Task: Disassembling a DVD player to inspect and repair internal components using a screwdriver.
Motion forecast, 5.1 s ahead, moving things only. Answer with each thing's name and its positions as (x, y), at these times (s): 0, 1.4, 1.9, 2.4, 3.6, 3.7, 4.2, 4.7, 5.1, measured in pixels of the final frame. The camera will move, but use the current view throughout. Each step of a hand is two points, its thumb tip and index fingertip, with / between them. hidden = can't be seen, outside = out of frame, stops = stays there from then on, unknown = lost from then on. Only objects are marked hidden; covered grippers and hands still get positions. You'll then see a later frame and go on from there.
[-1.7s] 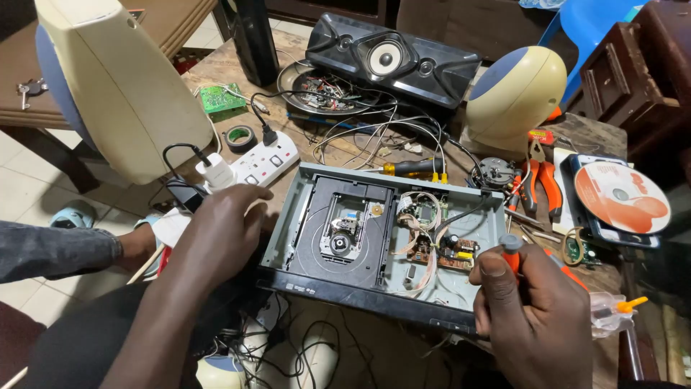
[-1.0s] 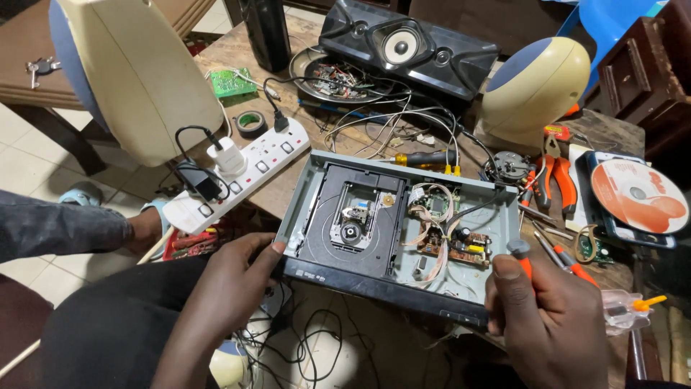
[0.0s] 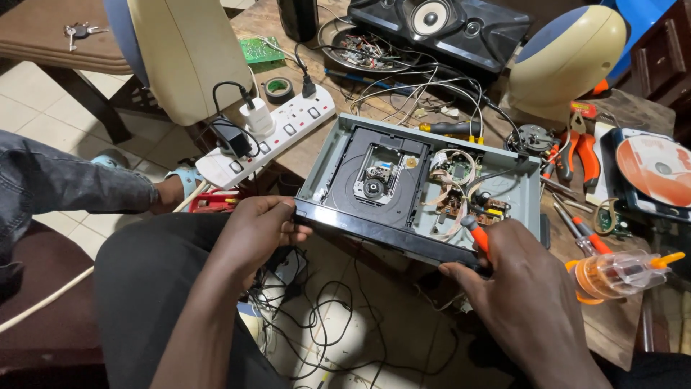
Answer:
orange and grey screwdriver: (478, 237) (355, 340) (526, 240) (501, 245) (467, 248) stops
left hand: (288, 204)/(303, 210) (289, 219)/(295, 203) stops
right hand: (451, 272)/(489, 266) (363, 319)/(354, 335) (470, 247)/(515, 277) (455, 252)/(479, 274) (437, 268)/(468, 274) stops

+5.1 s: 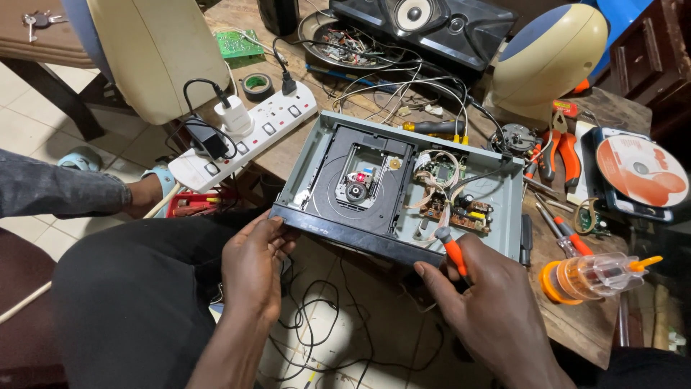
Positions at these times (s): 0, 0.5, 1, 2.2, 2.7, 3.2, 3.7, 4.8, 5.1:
orange and grey screwdriver: (453, 254) (454, 254) (455, 255) (453, 255) (454, 254) (444, 249) (450, 245) (556, 330) (543, 332)
left hand: (273, 223)/(286, 209) (274, 223)/(287, 207) (275, 221)/(285, 207) (276, 223)/(281, 198) (278, 224)/(278, 194) (277, 225)/(276, 196) (271, 225)/(276, 197) (267, 231)/(258, 211) (270, 229)/(259, 210)
right hand: (423, 273)/(455, 280) (424, 273)/(456, 282) (424, 274)/(455, 283) (424, 275)/(456, 279) (425, 275)/(456, 282) (420, 271)/(454, 278) (425, 262)/(455, 263) (492, 306)/(528, 340) (490, 301)/(516, 328)

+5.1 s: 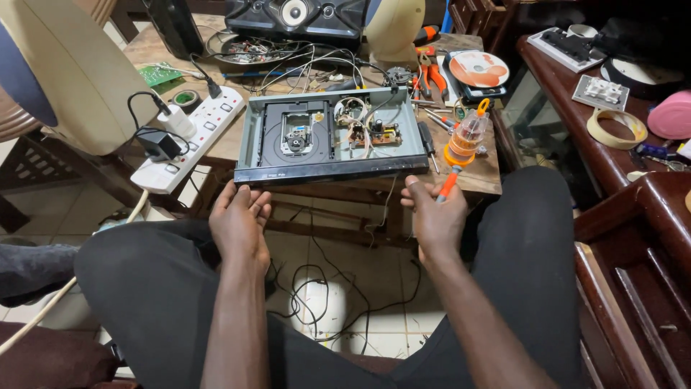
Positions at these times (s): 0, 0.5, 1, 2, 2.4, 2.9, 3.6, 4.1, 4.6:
orange and grey screwdriver: (448, 185) (444, 176) (444, 173) (448, 167) (452, 165) (454, 167) (453, 169) (449, 173) (437, 178)
left hand: (244, 189)/(231, 185) (248, 188)/(231, 185) (249, 186)/(232, 186) (249, 186)/(235, 183) (253, 185)/(237, 182) (255, 186)/(237, 184) stops
right hand: (411, 180)/(434, 192) (396, 172)/(428, 181) (406, 162)/(434, 176) (409, 162)/(435, 172) (412, 161)/(439, 171) (415, 166)/(441, 172) (417, 167)/(443, 172) (409, 164)/(439, 178) (390, 168)/(424, 182)

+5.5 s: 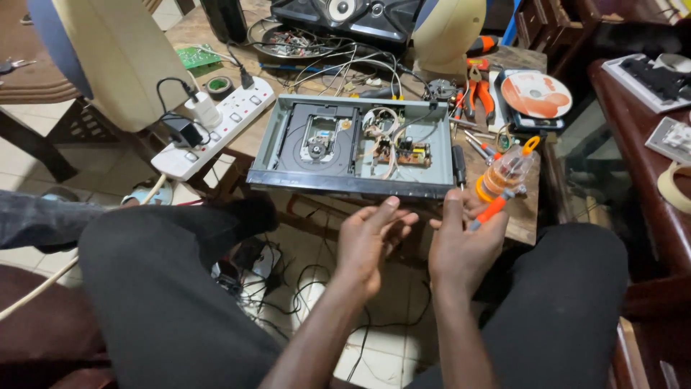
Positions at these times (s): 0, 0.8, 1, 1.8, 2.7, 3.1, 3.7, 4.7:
orange and grey screwdriver: (490, 211) (494, 213) (492, 213) (491, 210) (492, 206) (495, 196) (490, 198) (453, 270)
left hand: (392, 203)/(388, 214) (391, 199)/(398, 206) (393, 200)/(396, 206) (391, 201)/(396, 210) (390, 203)/(395, 208) (390, 200)/(393, 209) (389, 212)/(385, 220) (398, 237)/(397, 236)
right hand: (455, 190)/(470, 212) (464, 198)/(473, 217) (463, 199)/(470, 215) (462, 196)/(471, 215) (460, 200)/(473, 215) (461, 189)/(473, 208) (457, 196)/(470, 210) (480, 261)/(462, 262)

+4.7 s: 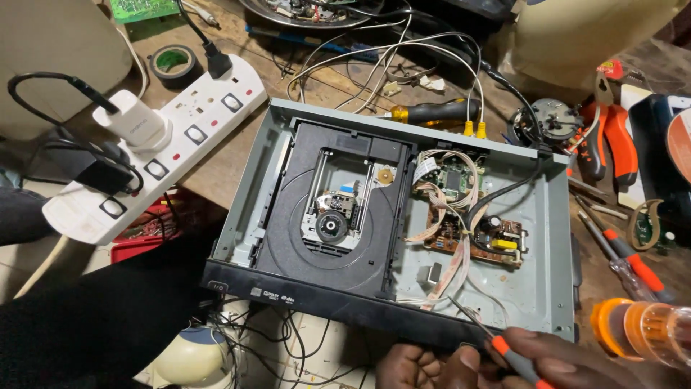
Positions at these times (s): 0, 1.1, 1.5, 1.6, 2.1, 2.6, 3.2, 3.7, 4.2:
orange and grey screwdriver: (512, 358) (557, 366) (592, 372) (603, 374) (665, 384) outside outside outside outside
left hand: (462, 358)/(455, 338) (483, 343)/(481, 334) (467, 337)/(471, 334) (463, 338)/(469, 337) (462, 341)/(471, 348) (412, 354)/(433, 340) (307, 353)/(317, 322) (317, 337)/(328, 320) (323, 337)/(332, 322)
right hand: (558, 361)/(526, 347) (638, 335)/(565, 335) unknown

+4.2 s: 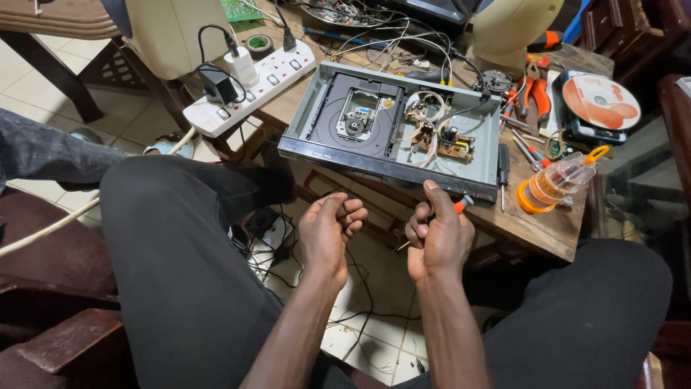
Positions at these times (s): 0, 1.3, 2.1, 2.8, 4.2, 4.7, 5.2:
orange and grey screwdriver: (456, 210) (461, 216) (495, 224) (490, 215) stops
right hand: (431, 184)/(427, 196) (437, 188)/(436, 205) (487, 192)/(476, 210) (475, 189)/(468, 203) (470, 190)/(469, 213) stops

